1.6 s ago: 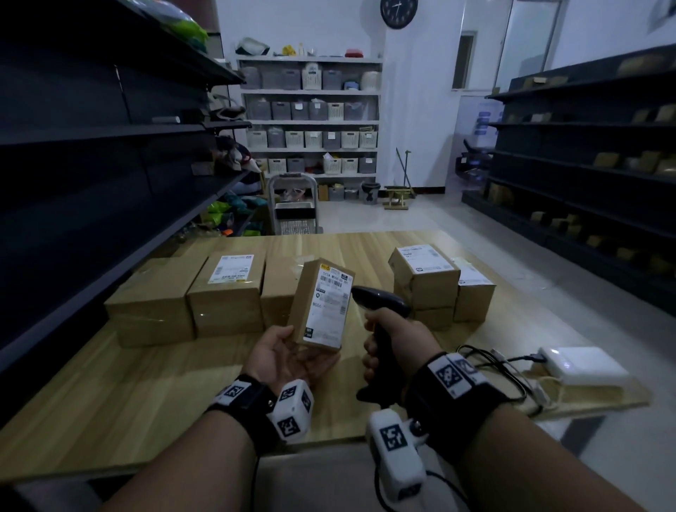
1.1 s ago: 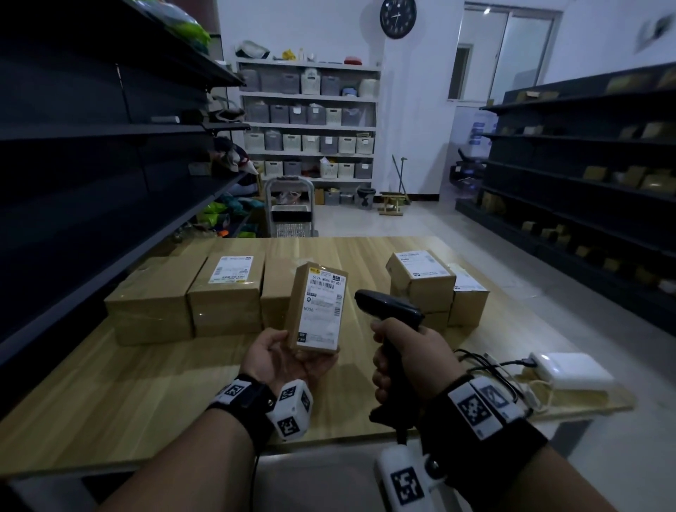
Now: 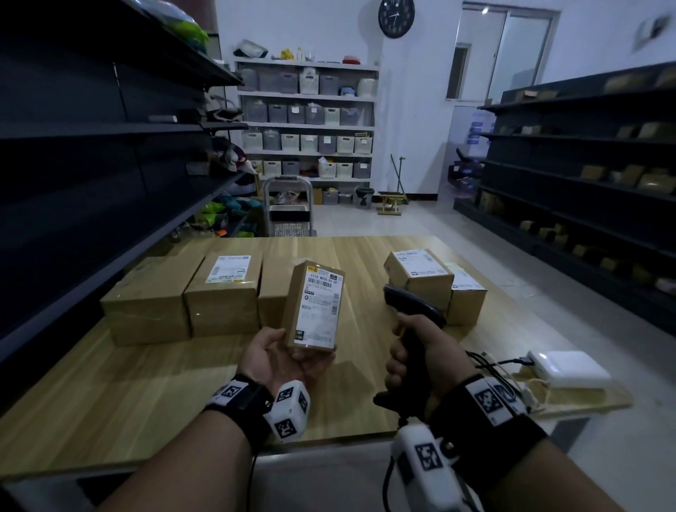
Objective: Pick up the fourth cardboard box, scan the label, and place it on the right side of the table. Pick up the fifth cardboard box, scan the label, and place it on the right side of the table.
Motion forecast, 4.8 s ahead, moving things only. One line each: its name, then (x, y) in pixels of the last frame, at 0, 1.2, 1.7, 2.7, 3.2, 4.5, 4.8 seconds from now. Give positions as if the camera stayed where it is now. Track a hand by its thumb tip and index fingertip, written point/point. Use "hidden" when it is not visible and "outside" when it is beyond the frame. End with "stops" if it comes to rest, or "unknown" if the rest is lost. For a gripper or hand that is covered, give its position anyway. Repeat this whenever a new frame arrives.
black handheld barcode scanner: (414, 343) (459, 348) stops
small labeled cardboard box: (314, 308) (383, 330) (383, 310) stops
taped cardboard box with label: (275, 291) (275, 291) (275, 291) (275, 291) (300, 311) (320, 327) (306, 309)
left hand: (286, 329)/(318, 329) (365, 322)/(373, 332) (376, 303)/(368, 317) (332, 288)/(308, 275) (351, 313)/(312, 294) (346, 311)/(306, 284) (304, 298)/(277, 293)
right hand: (394, 317)/(396, 335) (462, 321)/(411, 333) (460, 320)/(443, 331) (457, 317)/(442, 328) (456, 316)/(437, 328) (456, 319)/(432, 330) (457, 319)/(442, 329)

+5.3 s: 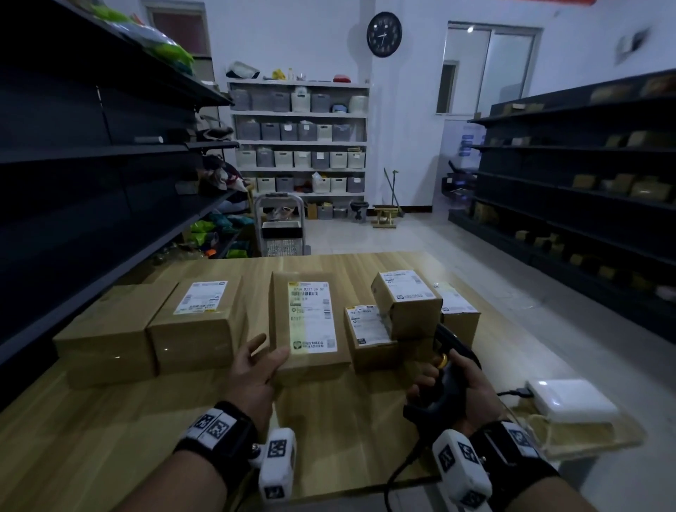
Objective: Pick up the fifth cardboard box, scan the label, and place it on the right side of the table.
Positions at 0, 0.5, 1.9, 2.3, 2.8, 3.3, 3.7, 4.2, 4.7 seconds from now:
black handheld barcode scanner: (446, 385) (421, 360) (400, 348) (436, 358) (459, 381) stops
taped cardboard box with label: (308, 325) (305, 325) (296, 326) (300, 324) (308, 324) (317, 317) (348, 302) (366, 300) (359, 304)
left hand: (290, 349)/(268, 335) (295, 362)/(269, 329) (295, 365)/(272, 333) (291, 361)/(271, 333) (284, 349)/(277, 338) (283, 321)/(300, 327) (325, 292)/(329, 308) (340, 283)/(346, 307) (336, 292)/(343, 310)
right hand: (446, 348)/(438, 363) (404, 335)/(410, 356) (362, 343)/(368, 349) (420, 321)/(419, 349) (464, 343)/(441, 362) (462, 341)/(437, 354) stops

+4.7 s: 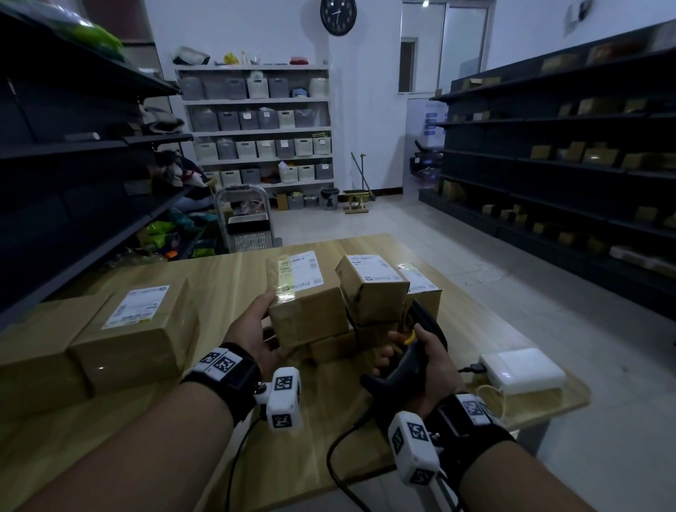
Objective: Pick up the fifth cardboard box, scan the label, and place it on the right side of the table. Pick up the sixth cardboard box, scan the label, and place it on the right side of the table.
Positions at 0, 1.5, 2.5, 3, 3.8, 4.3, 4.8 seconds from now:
black handheld barcode scanner: (410, 359) (410, 358) (410, 362) (334, 374) (277, 385) stops
taped cardboard box with label: (306, 296) (315, 294) (325, 289) stops
cardboard box with white label: (135, 334) (135, 334) (135, 334) (135, 334) (144, 331) (181, 365) (194, 356)
left hand: (280, 286)/(291, 304) (285, 290)/(288, 302) (259, 297)/(269, 317) (139, 312)/(149, 327) (173, 351)/(153, 326) (174, 345)/(148, 325) (172, 356)/(165, 357)
right hand: (411, 323)/(387, 339) (410, 324)/(387, 339) (412, 324)/(392, 340) (325, 334)/(308, 356) (266, 348)/(246, 368) (268, 347)/(244, 363) (267, 348)/(246, 362)

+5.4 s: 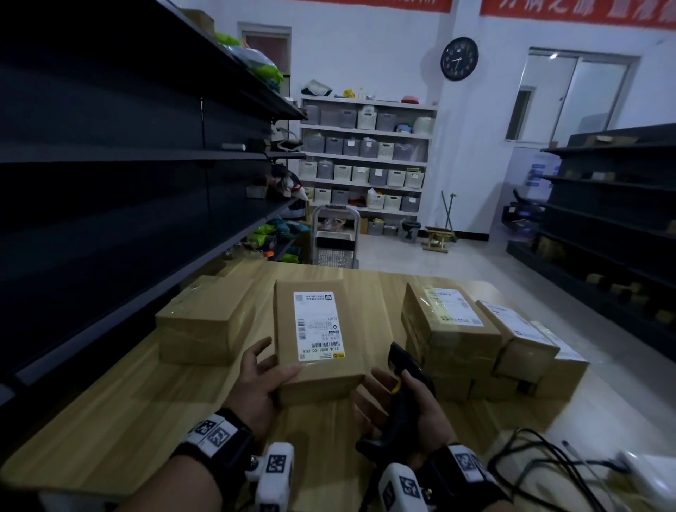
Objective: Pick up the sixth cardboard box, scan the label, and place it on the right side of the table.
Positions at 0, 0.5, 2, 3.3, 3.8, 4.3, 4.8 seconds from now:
black handheld barcode scanner: (401, 408) (405, 413) (424, 394) (428, 385) (427, 382) (434, 376) (447, 399)
right hand: (395, 370)/(367, 374) (399, 374)/(384, 389) (383, 396)/(388, 398) (388, 381)/(392, 385) (389, 385)/(390, 387) (393, 375)/(399, 375) (416, 390)/(422, 403)

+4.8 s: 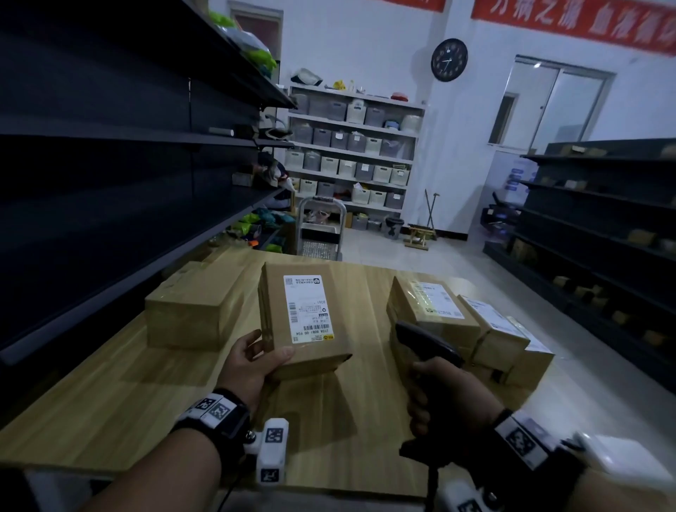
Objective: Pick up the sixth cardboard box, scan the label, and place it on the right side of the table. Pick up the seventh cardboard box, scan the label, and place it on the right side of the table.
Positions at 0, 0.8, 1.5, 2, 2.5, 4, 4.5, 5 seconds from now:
black handheld barcode scanner: (433, 382) (435, 408) (445, 409) (443, 408) stops
cardboard box with white label: (304, 319) (301, 326) (353, 335) (357, 335) stops
large cardboard box with label: (194, 305) (194, 305) (194, 305) (194, 305) (194, 305) (267, 328) (275, 337) (274, 336)
left hand: (293, 350)/(265, 329) (280, 350)/(285, 342) (350, 323)/(349, 339) (350, 323)/(342, 337) (271, 320)/(259, 318) (272, 292)/(234, 315) (251, 307)/(247, 325) (310, 328)/(262, 297)
right hand: (406, 373)/(409, 386) (421, 382)/(415, 394) (430, 385)/(419, 399) stops

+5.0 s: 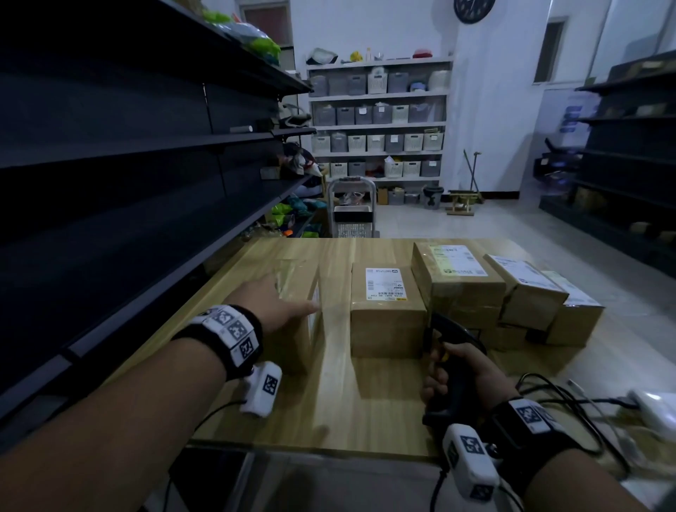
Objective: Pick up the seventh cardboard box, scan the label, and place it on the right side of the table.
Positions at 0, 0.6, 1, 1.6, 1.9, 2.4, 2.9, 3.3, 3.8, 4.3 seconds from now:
black handheld barcode scanner: (454, 369) (456, 367) (451, 364) (442, 357) (381, 292) (362, 273) (366, 277) (365, 277) (374, 283) (446, 349)
large cardboard box with label: (289, 314) (291, 292) (295, 290) (292, 289) (293, 289) (293, 290) (291, 289) (292, 289) (289, 288) (296, 288)
left hand: (320, 302)/(276, 278) (263, 288)/(262, 298) (271, 314)/(252, 304) (280, 322)/(255, 301) (280, 322)/(257, 300) (282, 324)/(254, 299) (279, 322)/(258, 299) (283, 321)/(260, 301) (278, 323)/(255, 298) (272, 317)/(259, 300)
right hand: (441, 348)/(432, 360) (441, 348)/(432, 359) (439, 346)/(433, 359) (417, 345)/(426, 362) (351, 295)/(360, 286) (335, 276)/(345, 282) (343, 284)/(355, 284) (342, 286)/(355, 289) (348, 290)/(358, 294) (418, 325)/(433, 344)

